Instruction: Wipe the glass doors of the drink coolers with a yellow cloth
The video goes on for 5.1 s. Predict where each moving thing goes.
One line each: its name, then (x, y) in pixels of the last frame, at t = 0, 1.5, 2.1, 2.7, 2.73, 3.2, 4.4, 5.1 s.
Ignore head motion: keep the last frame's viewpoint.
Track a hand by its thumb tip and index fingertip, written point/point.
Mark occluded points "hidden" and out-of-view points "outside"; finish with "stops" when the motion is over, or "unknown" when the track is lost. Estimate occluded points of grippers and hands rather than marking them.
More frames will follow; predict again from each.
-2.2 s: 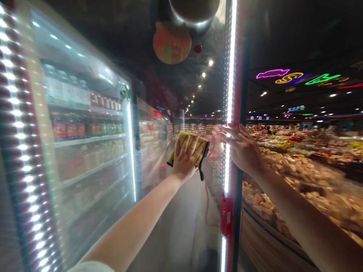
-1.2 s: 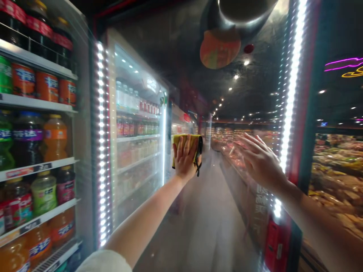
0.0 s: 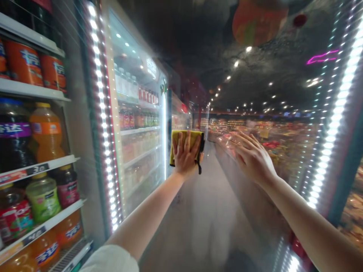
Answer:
yellow cloth with black trim: (187, 148) (138, 135) (128, 141) (126, 147) (127, 147) (123, 151) (125, 154) (148, 150)
left hand: (198, 151)/(196, 136) (148, 138)/(148, 127) (141, 143)/(137, 132) (137, 147)/(133, 134) (138, 148)/(134, 135) (132, 150)/(130, 138) (136, 157)/(135, 145) (157, 155)/(156, 141)
right hand: (237, 150)/(226, 142) (185, 152)/(175, 144) (173, 150)/(165, 143) (161, 149)/(155, 143) (160, 149)/(154, 143) (156, 149)/(150, 143) (164, 164)/(159, 154) (178, 169)/(171, 155)

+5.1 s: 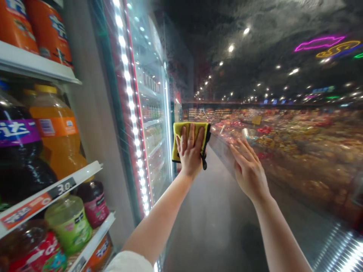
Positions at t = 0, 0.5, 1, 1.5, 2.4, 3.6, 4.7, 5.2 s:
yellow cloth with black trim: (191, 141) (196, 148) (207, 153) (220, 164) (268, 156) (275, 160) (304, 145) (321, 163)
left hand: (201, 146)/(201, 129) (211, 149)/(204, 135) (221, 154)/(215, 139) (231, 167)/(230, 153) (279, 163)/(281, 146) (286, 165)/(287, 148) (316, 150)/(315, 133) (323, 169)/(339, 153)
right hand: (237, 158)/(228, 144) (259, 164)/(251, 151) (278, 166)/(270, 151) (287, 169)/(276, 153) (321, 180)/(308, 160) (339, 190)/(327, 165) outside outside

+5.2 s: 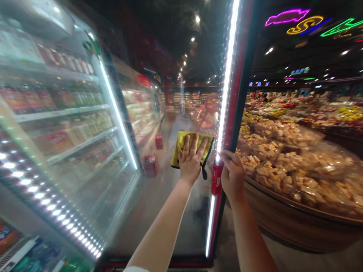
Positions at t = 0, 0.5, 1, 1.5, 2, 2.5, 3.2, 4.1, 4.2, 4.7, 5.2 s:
yellow cloth with black trim: (192, 150) (197, 138) (195, 166) (223, 143) (220, 153) (223, 128) (213, 134) (209, 159) (207, 156) (197, 158) (191, 163)
left hand: (196, 156)/(204, 141) (203, 144)/(212, 127) (202, 169)/(210, 158) (228, 147)/(242, 133) (221, 162)/(236, 148) (229, 137)/(237, 118) (218, 142)/(229, 125) (211, 165)/(221, 153) (207, 161)/(219, 151) (203, 163)/(212, 155) (194, 170)/(205, 161)
right hand: (227, 162)/(215, 152) (233, 159)/(223, 147) (234, 169)/(227, 153) (257, 171)/(253, 151) (252, 165)/(251, 146) (242, 159)/(238, 138) (234, 149)/(224, 135) (224, 168)/(217, 156) (221, 167)/(214, 154) (223, 169)/(216, 156) (218, 174)/(211, 161)

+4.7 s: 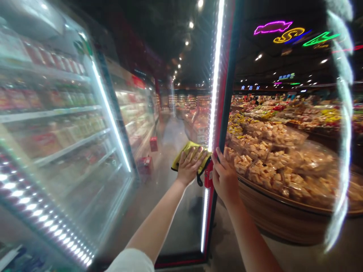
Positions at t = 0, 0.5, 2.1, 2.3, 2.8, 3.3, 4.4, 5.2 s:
yellow cloth with black trim: (191, 158) (185, 163) (121, 166) (118, 178) (108, 184) (93, 183) (67, 189) (39, 168)
left hand: (197, 163)/(206, 154) (188, 169)/(199, 161) (132, 174)/(128, 157) (131, 179)/(124, 165) (118, 188)/(115, 171) (107, 185)/(103, 169) (79, 185)/(66, 174) (56, 166)/(46, 152)
right hand: (216, 167)/(209, 155) (210, 172)/(204, 160) (170, 180)/(160, 165) (169, 181)/(159, 166) (154, 187)/(142, 173) (145, 190)/(131, 176) (120, 187)/(106, 174) (98, 190)/(82, 176)

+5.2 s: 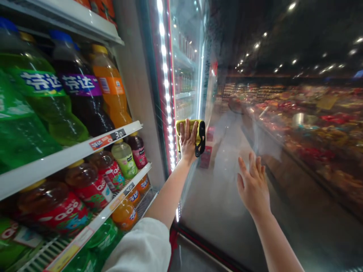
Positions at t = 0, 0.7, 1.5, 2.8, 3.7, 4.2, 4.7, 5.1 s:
yellow cloth with black trim: (191, 136) (186, 153) (195, 171) (229, 183) (263, 190) (283, 196) (298, 198) (321, 207)
left hand: (201, 137)/(196, 123) (192, 156)/(191, 145) (204, 174)/(202, 161) (231, 188)/(244, 184) (264, 196)/(282, 191) (292, 204)/(312, 206) (309, 207)/(333, 212) (332, 218)/outside
right hand: (240, 174)/(241, 157) (242, 175)/(241, 159) (247, 174)/(240, 156) (292, 217)/(276, 195) (336, 236)/(315, 214) outside/(339, 220) unknown

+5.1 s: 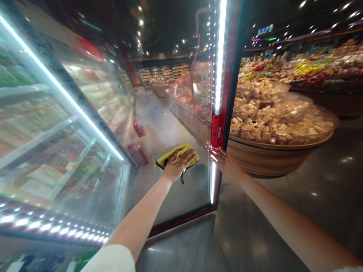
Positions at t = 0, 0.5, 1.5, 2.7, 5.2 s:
yellow cloth with black trim: (178, 157) (193, 153) (190, 163) (134, 175) hidden
left hand: (184, 160)/(197, 153) (198, 155)/(211, 148) (192, 165)/(205, 160) (138, 180)/(149, 171) unknown
right hand: (217, 163)/(209, 159) (218, 165)/(213, 163) (220, 166)/(213, 163) (169, 172)/(159, 169) (120, 188)/(110, 187)

